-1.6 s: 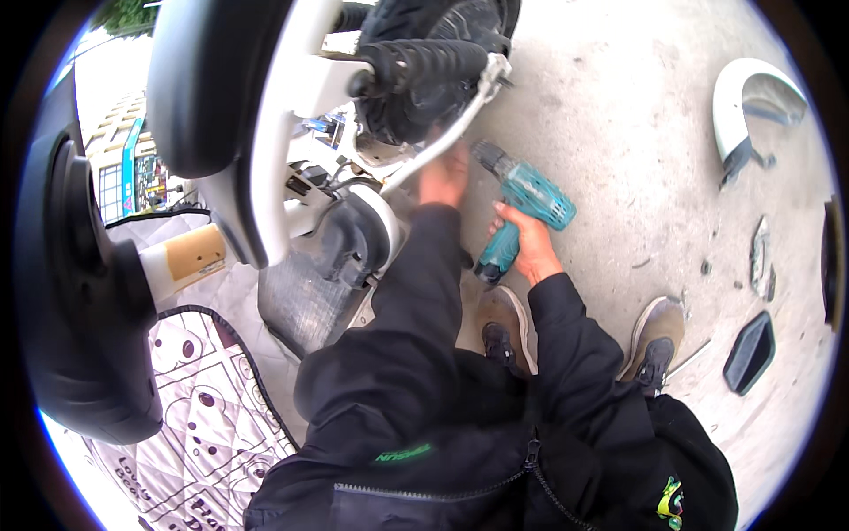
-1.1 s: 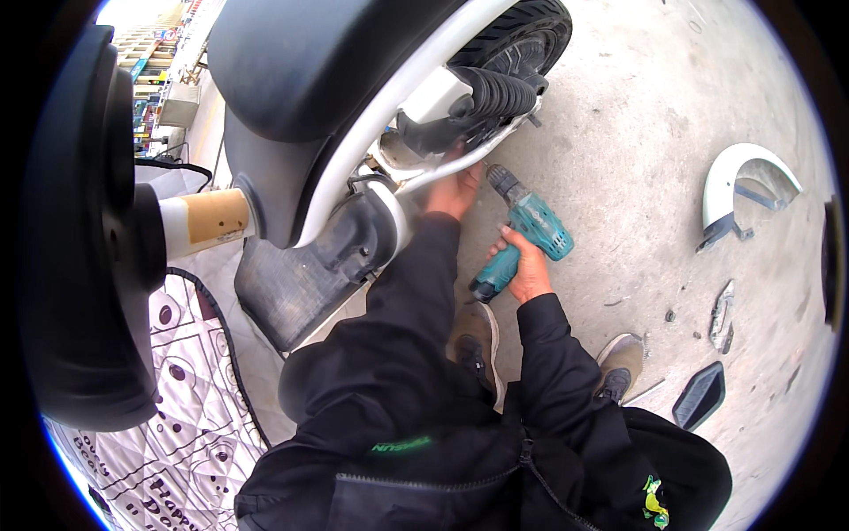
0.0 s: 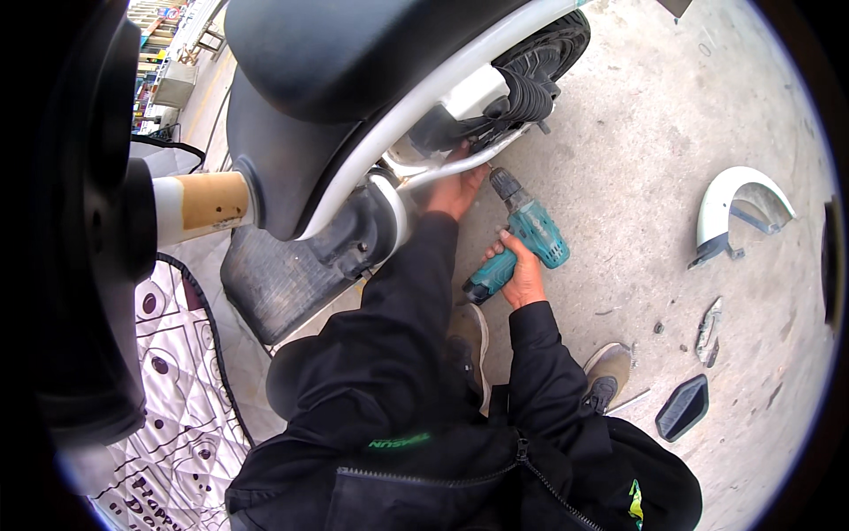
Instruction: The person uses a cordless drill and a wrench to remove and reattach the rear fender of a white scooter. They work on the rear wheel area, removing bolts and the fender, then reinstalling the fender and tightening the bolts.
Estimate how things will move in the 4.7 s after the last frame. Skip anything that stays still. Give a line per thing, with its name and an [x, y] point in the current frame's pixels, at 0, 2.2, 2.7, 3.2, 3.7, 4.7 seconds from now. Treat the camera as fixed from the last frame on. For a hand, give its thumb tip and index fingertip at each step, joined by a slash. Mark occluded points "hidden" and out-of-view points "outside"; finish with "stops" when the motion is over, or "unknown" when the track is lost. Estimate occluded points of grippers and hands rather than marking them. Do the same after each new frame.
left hand: [463, 145]/[469, 141] [462, 146]/[469, 139] [459, 146]/[469, 139] [458, 147]/[468, 139] [467, 152]/[474, 142] [437, 138]/[452, 136]

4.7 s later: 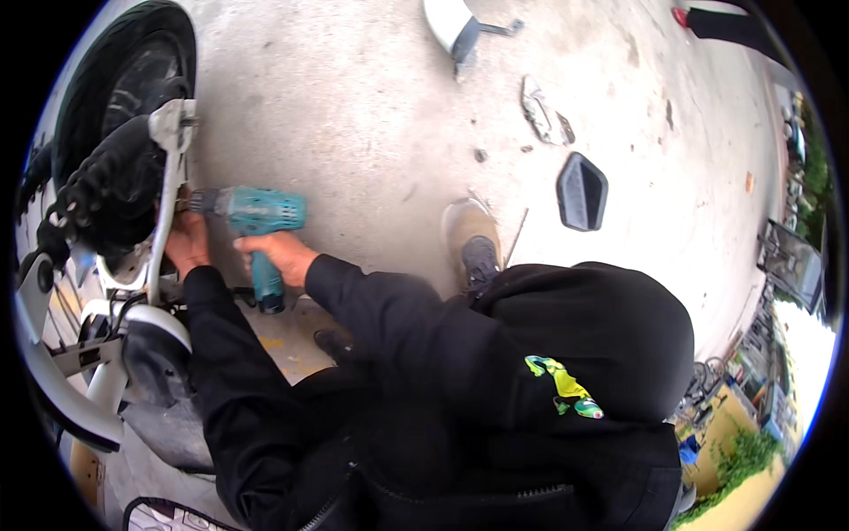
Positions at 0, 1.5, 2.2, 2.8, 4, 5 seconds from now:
teal cordless drill: [256, 216] [278, 200] [353, 97] [355, 125] [355, 111] [355, 111]
left hand: [159, 205]/[168, 189] [166, 199]/[172, 187] [303, 389]/[300, 376] [422, 480]/[419, 476] [500, 332]/[504, 327] [259, 342]/[230, 305]
right hand: [240, 243]/[244, 246] [266, 229]/[269, 229] [360, 128]/[385, 112] [331, 175]/[343, 150] [321, 252]/[321, 216] [361, 494]/[318, 469]

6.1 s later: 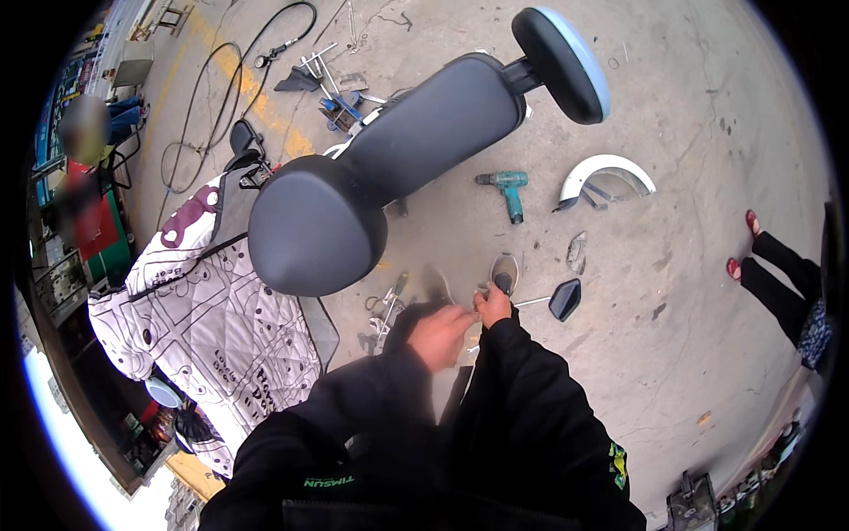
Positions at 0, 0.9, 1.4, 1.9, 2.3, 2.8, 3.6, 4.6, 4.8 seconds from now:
left hand: [458, 333]/[477, 317] [414, 322]/[451, 304] [406, 180]/[407, 174] [587, 343]/[589, 377] [490, 277]/[478, 299] outside [456, 31]/[459, 42] [430, 67]/[428, 76] [412, 85]/[404, 93]
right hand: [477, 293]/[483, 286] [599, 417]/[596, 413] [734, 244]/[729, 248] [770, 154]/[766, 165] outside outside [391, 94]/[392, 110] [420, 93]/[415, 102] [422, 95]/[414, 100]

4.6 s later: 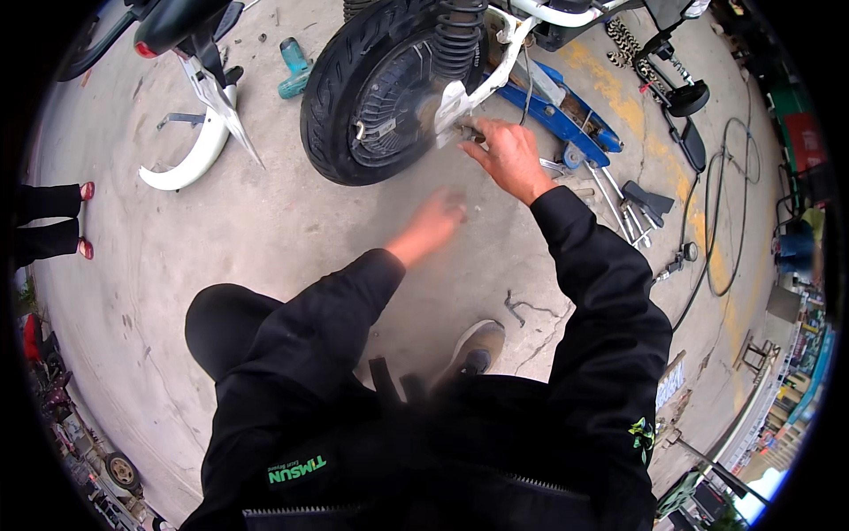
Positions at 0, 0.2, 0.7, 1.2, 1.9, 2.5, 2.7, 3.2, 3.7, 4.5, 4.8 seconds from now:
left hand: [467, 207]/[469, 194] [492, 158]/[503, 146] [506, 164]/[513, 155] [479, 150]/[515, 140] [478, 146]/[517, 142] [502, 191]/[516, 211] [497, 294]/[494, 281] [422, 340]/[422, 326] [425, 342]/[428, 336] [434, 346]/[436, 342] [435, 346]/[435, 341]
right hand: [472, 145]/[478, 124] [468, 145]/[481, 131] [472, 145]/[483, 131] [466, 140]/[498, 146] [466, 130]/[490, 149] [474, 142]/[494, 139] [464, 143]/[491, 138] [459, 151]/[479, 145] [454, 137]/[481, 144] [466, 132]/[492, 130] [460, 137]/[490, 132]

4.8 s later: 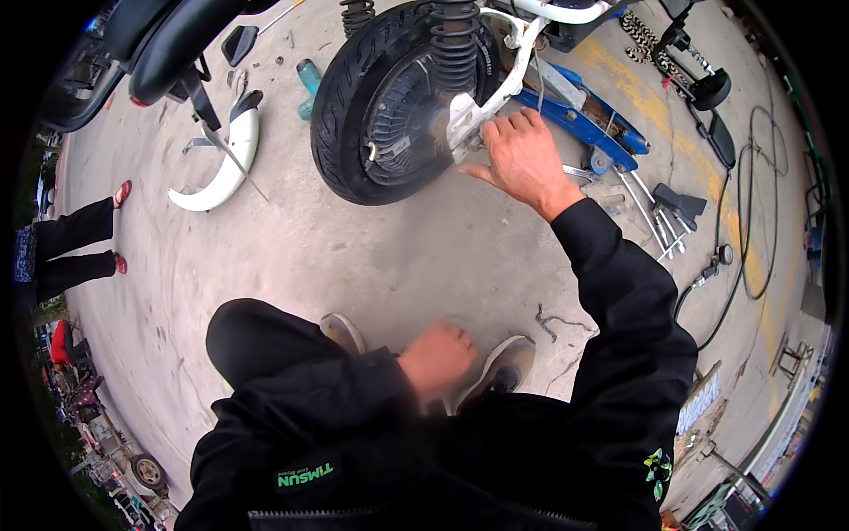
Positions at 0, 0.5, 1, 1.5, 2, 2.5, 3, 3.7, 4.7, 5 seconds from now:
silver open-end wrench: [574, 171] [574, 171] [574, 171] [574, 171] [574, 171] [574, 171] [574, 171] [574, 171] [511, 191] [522, 175]
left hand: [457, 361]/[457, 356] [460, 359]/[460, 352] [461, 359]/[462, 354] [456, 358]/[457, 353] [457, 354]/[460, 349] [454, 355]/[458, 350] [456, 355]/[458, 350] [454, 356]/[460, 346] [429, 168]/[418, 121] [464, 92]/[426, 88]
right hand: [470, 148]/[501, 140] [478, 147]/[507, 145] [482, 149]/[509, 146] [475, 149]/[504, 152] [469, 145]/[499, 147] [470, 151]/[497, 140] [465, 144]/[495, 140] [502, 231]/[502, 201] [502, 200]/[507, 196] [507, 174]/[504, 180]

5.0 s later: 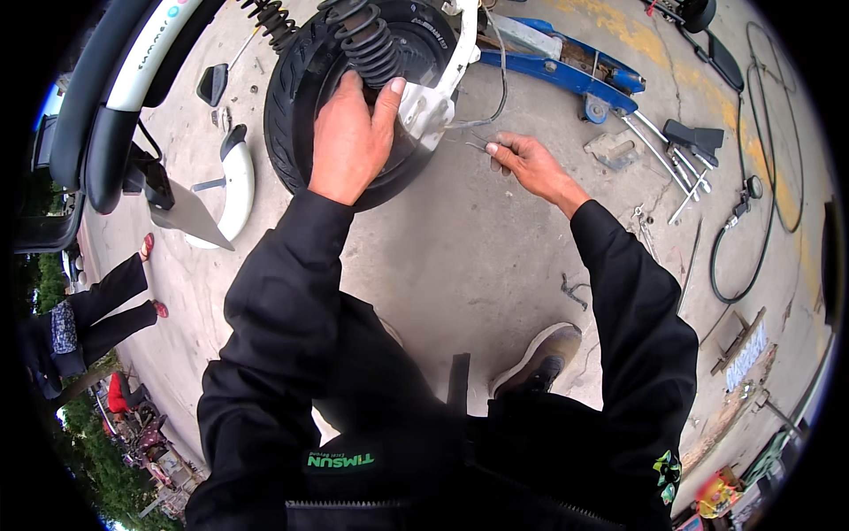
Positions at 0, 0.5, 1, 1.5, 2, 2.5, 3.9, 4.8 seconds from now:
silver open-end wrench: [494, 150] [467, 106] [419, 182] [445, 199] [476, 116] [390, 171] [470, 173] [391, 181]
left hand: [402, 83]/[368, 89] [394, 87]/[367, 93] [399, 83]/[379, 88] [393, 73]/[376, 78] [397, 73]/[386, 79] [391, 70]/[385, 81] [402, 74]/[388, 68] [396, 75]/[381, 69]
right hand: [490, 148]/[491, 155] [470, 113]/[470, 106] [432, 167]/[416, 202] [453, 209]/[443, 233] [474, 118]/[493, 112] [404, 154]/[384, 174] [481, 181]/[479, 212] [422, 154]/[390, 163]

